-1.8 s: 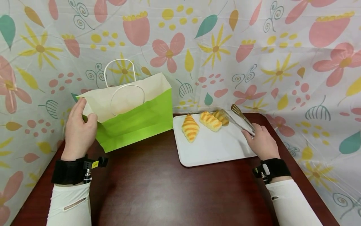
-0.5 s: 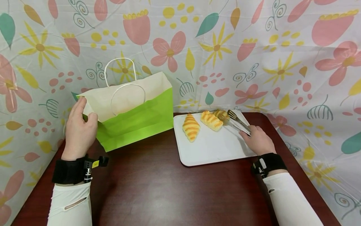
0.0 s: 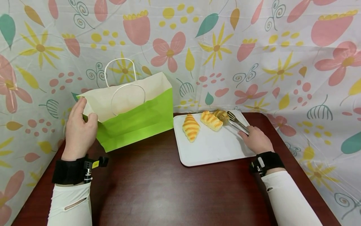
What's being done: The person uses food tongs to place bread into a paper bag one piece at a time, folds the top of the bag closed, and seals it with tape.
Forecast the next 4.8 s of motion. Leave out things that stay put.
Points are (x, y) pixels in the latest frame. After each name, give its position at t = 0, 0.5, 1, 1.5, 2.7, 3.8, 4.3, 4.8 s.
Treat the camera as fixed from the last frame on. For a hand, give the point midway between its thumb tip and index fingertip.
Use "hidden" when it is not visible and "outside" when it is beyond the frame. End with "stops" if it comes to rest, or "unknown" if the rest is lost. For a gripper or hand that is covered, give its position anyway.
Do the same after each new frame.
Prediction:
metal food tongs: (237, 124) (238, 125) (240, 124) (243, 122) (241, 111) (231, 94) (220, 80) (200, 69)
round swirled bun: (222, 117) (222, 117) (223, 117) (225, 115) (223, 104) (209, 86) (197, 73) (176, 67)
right hand: (248, 131) (249, 133) (251, 132) (253, 130) (254, 120) (243, 100) (236, 88) (220, 79)

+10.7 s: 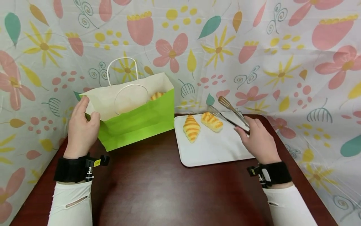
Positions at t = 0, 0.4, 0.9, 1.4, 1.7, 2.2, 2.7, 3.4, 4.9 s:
metal food tongs: (232, 116) (233, 125) (229, 132) (228, 134) (229, 134) (229, 133) (229, 133) (230, 129) (230, 120)
rectangular ridged bread: (212, 122) (212, 122) (212, 122) (212, 122) (212, 122) (212, 121) (212, 120) (212, 116) (210, 102)
right hand: (246, 123) (245, 133) (242, 138) (241, 141) (241, 142) (241, 142) (241, 141) (242, 138) (243, 131)

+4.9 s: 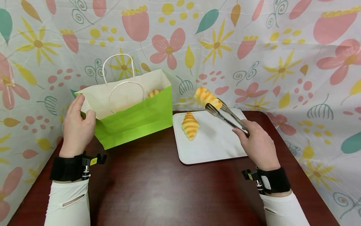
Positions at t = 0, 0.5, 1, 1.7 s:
metal food tongs: (228, 117) (223, 105) (216, 91) (191, 79)
rectangular ridged bread: (208, 99) (200, 87) (191, 76) (163, 72)
right hand: (242, 128) (238, 114) (233, 100) (211, 85)

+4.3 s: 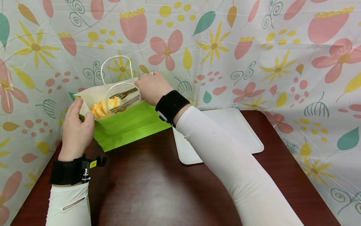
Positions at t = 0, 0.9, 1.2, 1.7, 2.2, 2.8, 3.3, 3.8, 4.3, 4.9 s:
metal food tongs: (126, 100) (126, 101) (127, 101) (127, 103) (131, 100) (138, 87) (159, 78) (185, 85) (202, 113) (202, 135)
right hand: (145, 95) (147, 96) (146, 97) (147, 97) (149, 97) (159, 90) (179, 84) (203, 94) (217, 121) (215, 141)

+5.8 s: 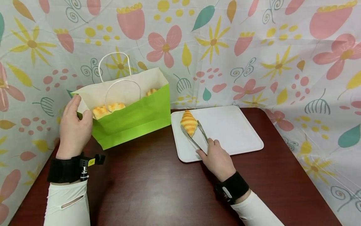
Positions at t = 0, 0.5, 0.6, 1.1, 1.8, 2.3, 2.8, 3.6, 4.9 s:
metal food tongs: (197, 137) (197, 136) (198, 136) (199, 136) (201, 135) (202, 133) (203, 130) (206, 124) (201, 77)
striped croissant: (189, 123) (190, 123) (190, 123) (190, 123) (191, 123) (191, 122) (192, 118) (194, 111) (181, 62)
right hand: (209, 146) (212, 146) (212, 145) (214, 144) (217, 144) (217, 143) (218, 140) (222, 134) (222, 88)

